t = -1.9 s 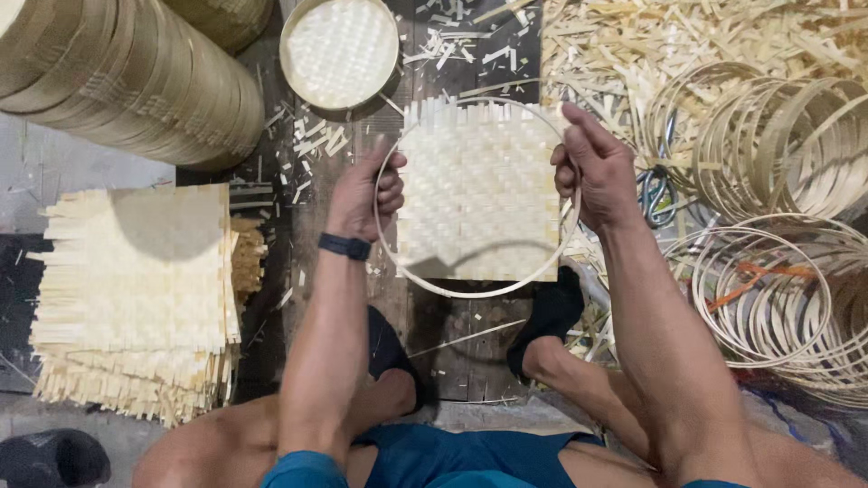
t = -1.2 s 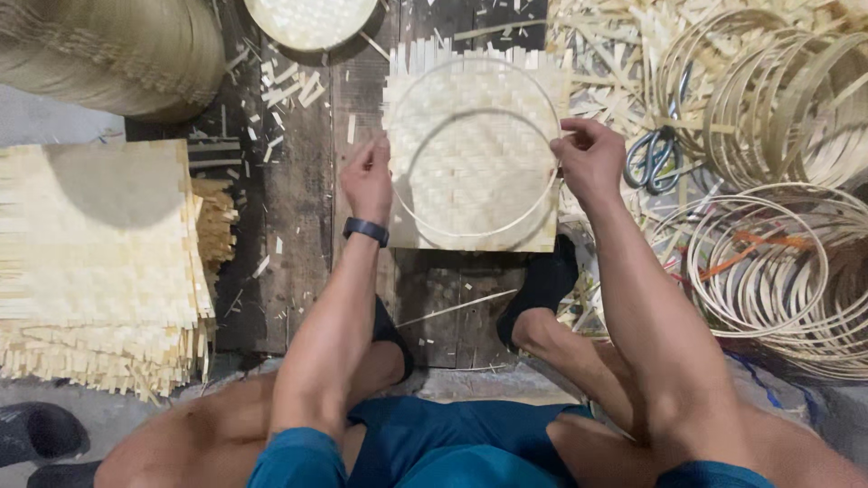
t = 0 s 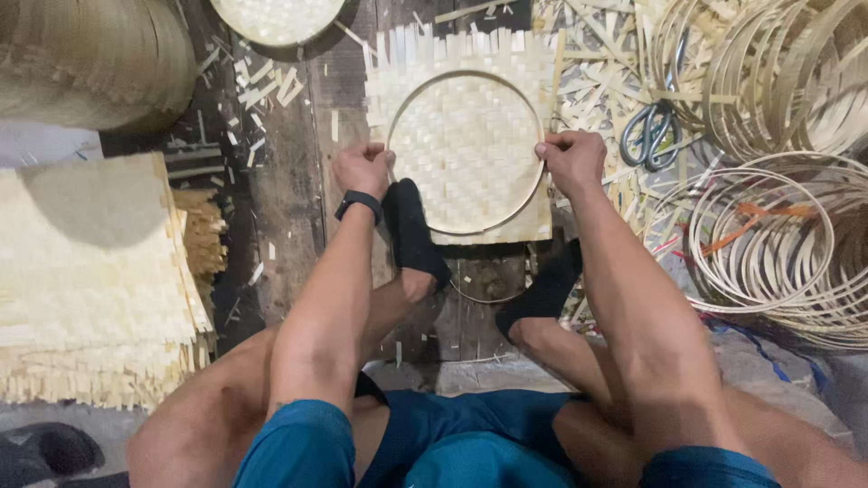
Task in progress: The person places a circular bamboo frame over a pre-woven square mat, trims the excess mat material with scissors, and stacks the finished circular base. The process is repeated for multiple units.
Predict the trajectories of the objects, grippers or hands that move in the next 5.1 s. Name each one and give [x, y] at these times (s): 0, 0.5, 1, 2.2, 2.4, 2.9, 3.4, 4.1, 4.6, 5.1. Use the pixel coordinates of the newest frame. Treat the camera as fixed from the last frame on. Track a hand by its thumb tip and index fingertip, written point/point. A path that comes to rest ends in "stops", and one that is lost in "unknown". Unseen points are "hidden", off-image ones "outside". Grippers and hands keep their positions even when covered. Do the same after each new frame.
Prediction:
bamboo hoop: [465, 153] [462, 151] [475, 131] [480, 128] [475, 132] [474, 139] [469, 131] [456, 110] [469, 154] [485, 146]
woven bamboo mat: [462, 142] [462, 142] [478, 128] [479, 134] [475, 137] [473, 145] [463, 139] [456, 110] [469, 154] [486, 140]
left hand: [388, 153]/[380, 148] [388, 158]/[380, 150] [455, 59]/[457, 62] [459, 56]/[463, 59] [464, 61]/[453, 75] [456, 68]/[440, 55] [398, 121]/[400, 139] [352, 129]/[348, 133] [389, 135]/[391, 138] [367, 135]/[396, 141]
right hand: [540, 145]/[546, 141] [510, 167]/[532, 128] [461, 209]/[443, 166] [503, 55]/[504, 66] [511, 59]/[518, 88] [485, 35]/[480, 47] [399, 82]/[449, 91] [586, 44]/[599, 41] [538, 147]/[542, 148] [580, 127]/[562, 133]

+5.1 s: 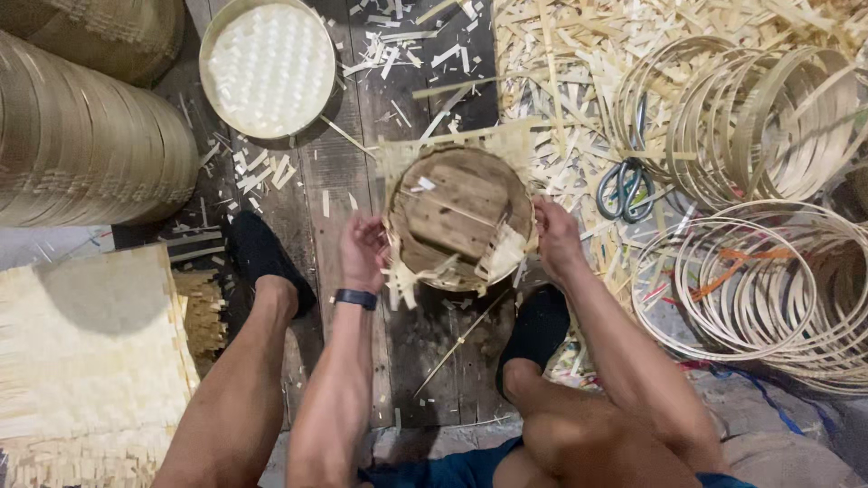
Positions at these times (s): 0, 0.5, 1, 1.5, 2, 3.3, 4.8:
bamboo hoop: [458, 220] [460, 223] [481, 217] [484, 239] [463, 230] [463, 234] [476, 240]
woven bamboo mat: [458, 214] [457, 219] [482, 215] [482, 235] [463, 226] [463, 231] [474, 239]
round wooden mold: [458, 217] [460, 224] [479, 218] [484, 238] [464, 227] [462, 232] [474, 242]
large metal scissors: [631, 168] [631, 168] [631, 168] [639, 227] [605, 227] [554, 216] [530, 195]
left hand: [348, 216]/[376, 218] [367, 223]/[359, 220] [464, 228]/[424, 202] [498, 283]/[464, 207] [502, 236]/[443, 194] [494, 266]/[450, 199] [460, 287]/[492, 215]
right hand: [547, 197]/[532, 199] [437, 267]/[440, 186] [526, 204]/[554, 179] [614, 250]/[643, 244] [582, 256]/[585, 248] [555, 230]/[577, 231] [554, 211]/[558, 196]

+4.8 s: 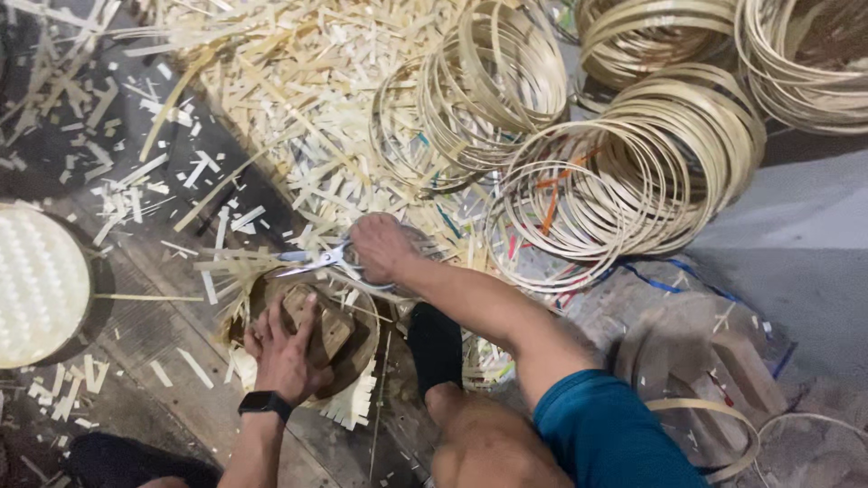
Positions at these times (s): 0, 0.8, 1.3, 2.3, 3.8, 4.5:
bamboo hoop: [312, 332] [302, 335] [297, 348] [293, 340] [299, 348] [300, 356]
woven bamboo mat: [309, 332] [296, 334] [290, 349] [288, 340] [296, 343] hidden
round wooden mold: [315, 332] [304, 334] [300, 348] [293, 340] [297, 346] [300, 356]
large metal scissors: [339, 258] [328, 265] [349, 271] [352, 270] [326, 269] [335, 268]
left hand: [330, 378]/[313, 299] [345, 360]/[262, 314] [340, 380]/[276, 319] [342, 347]/[234, 344] [344, 332]/[256, 327] [344, 388]/[300, 318]
right hand: [376, 252]/[372, 235] [359, 263]/[358, 243] [366, 252]/[378, 242] [370, 280]/[385, 246] [358, 253]/[353, 239] [366, 254]/[365, 239]

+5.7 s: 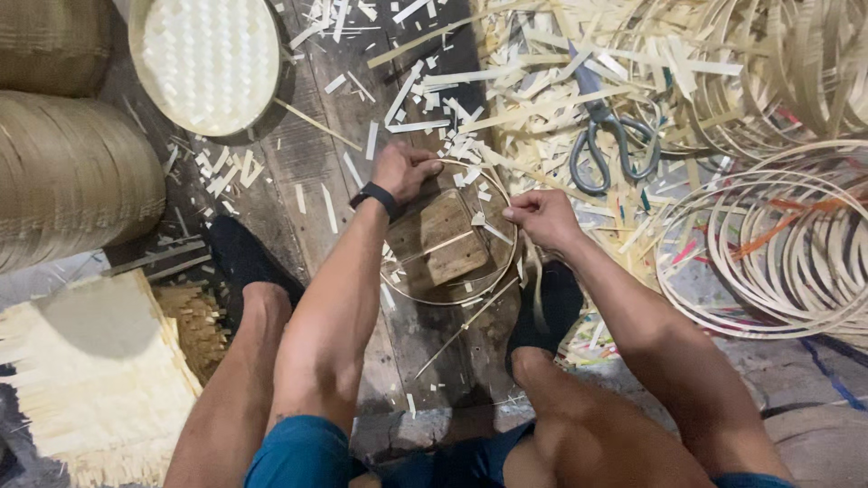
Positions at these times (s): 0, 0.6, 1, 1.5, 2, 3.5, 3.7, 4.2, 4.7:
bamboo hoop: [446, 230] [445, 227] [446, 226] [447, 222] [445, 217] [312, 199] [300, 216] [422, 220] [404, 176]
woven bamboo mat: hidden hidden hidden hidden hidden [312, 199] [301, 218] [422, 220] [405, 179]
round wooden mold: [445, 235] [445, 227] [452, 223] [456, 212] [457, 208] [523, 208] [468, 195] [502, 217] [502, 217]
left hand: [437, 165]/[433, 156] [371, 208]/[371, 221] [379, 220]/[374, 219] [415, 262]/[424, 261] [428, 273]/[440, 269] [218, 186]/[257, 217] [188, 188]/[223, 191] [367, 161]/[347, 152] [452, 275]/[453, 235]
right hand: [506, 215]/[512, 212] [593, 142]/[581, 130] [519, 218]/[520, 220] [509, 241]/[506, 246] [505, 249]/[502, 251] [567, 233]/[528, 199] [500, 215]/[486, 203] [527, 256]/[522, 250] [513, 263]/[513, 260]

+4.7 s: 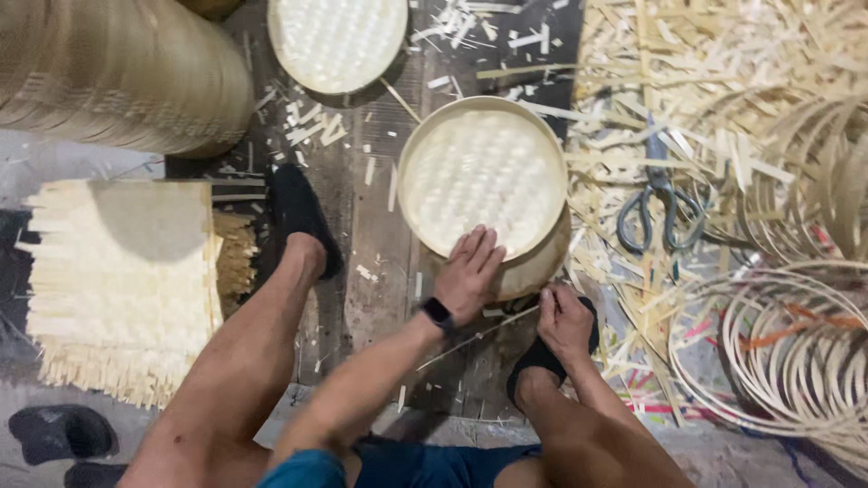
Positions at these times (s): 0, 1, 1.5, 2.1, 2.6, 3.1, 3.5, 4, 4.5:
bamboo hoop: [483, 180] outside [328, 23] stops
woven bamboo mat: [483, 183] outside [328, 23] stops
woven bamboo mat: [122, 268] [122, 268] [120, 268] [137, 203] [509, 213] [445, 168] [108, 229] [142, 306] [177, 289]
woven bamboo mat: hidden hidden hidden hidden hidden [546, 234] [502, 219] stops
left hand: [485, 287]/[499, 249] [341, 95]/[357, 72] [249, 234]/[188, 191] [118, 286]/[111, 298] [471, 332]/[478, 306] [357, 213]/[348, 202] [294, 235]/[280, 217] [192, 265]/[166, 240] [422, 231]/[418, 227]
right hand: [547, 292]/[547, 289] [542, 290]/[548, 292] [543, 287]/[548, 285] [545, 282]/[550, 280] [584, 247]/[571, 242] [571, 240]/[572, 240] [567, 243]/[570, 233] stops

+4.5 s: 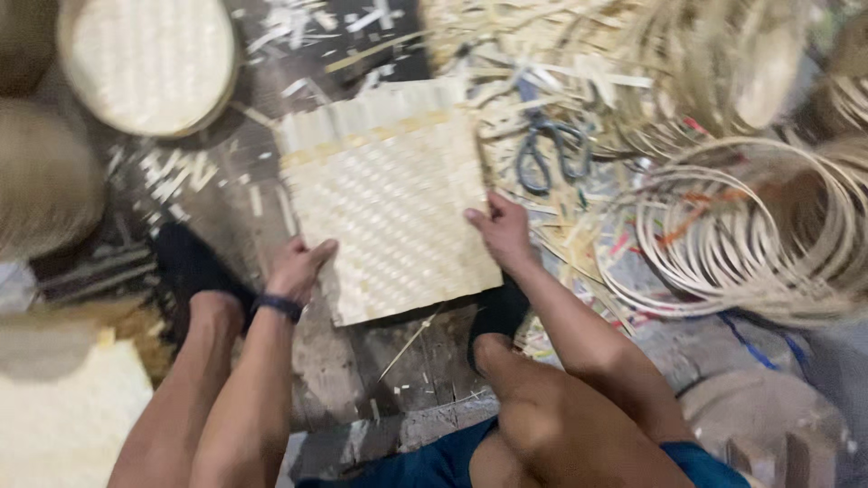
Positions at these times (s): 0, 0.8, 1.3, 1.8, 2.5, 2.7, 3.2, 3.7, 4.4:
bamboo hoop: hidden [784, 48] [535, 264] [443, 391] [360, 199] [386, 235] [401, 246] [382, 206] [392, 181]
left hand: [332, 244]/[329, 242] [283, 246]/[248, 240] [441, 278]/[411, 191] [255, 229]/[327, 297] [186, 199]/[229, 224] [218, 207]/[265, 234] [265, 223]/[280, 257] [228, 225]/[302, 252] [287, 253]/[321, 241]
right hand: [467, 214]/[473, 201] [745, 82]/[740, 86] [578, 167]/[559, 145] [334, 308]/[340, 319] [494, 96]/[458, 129] [468, 118]/[453, 151] [468, 114]/[513, 152] [498, 121]/[465, 142] [492, 124]/[470, 128]

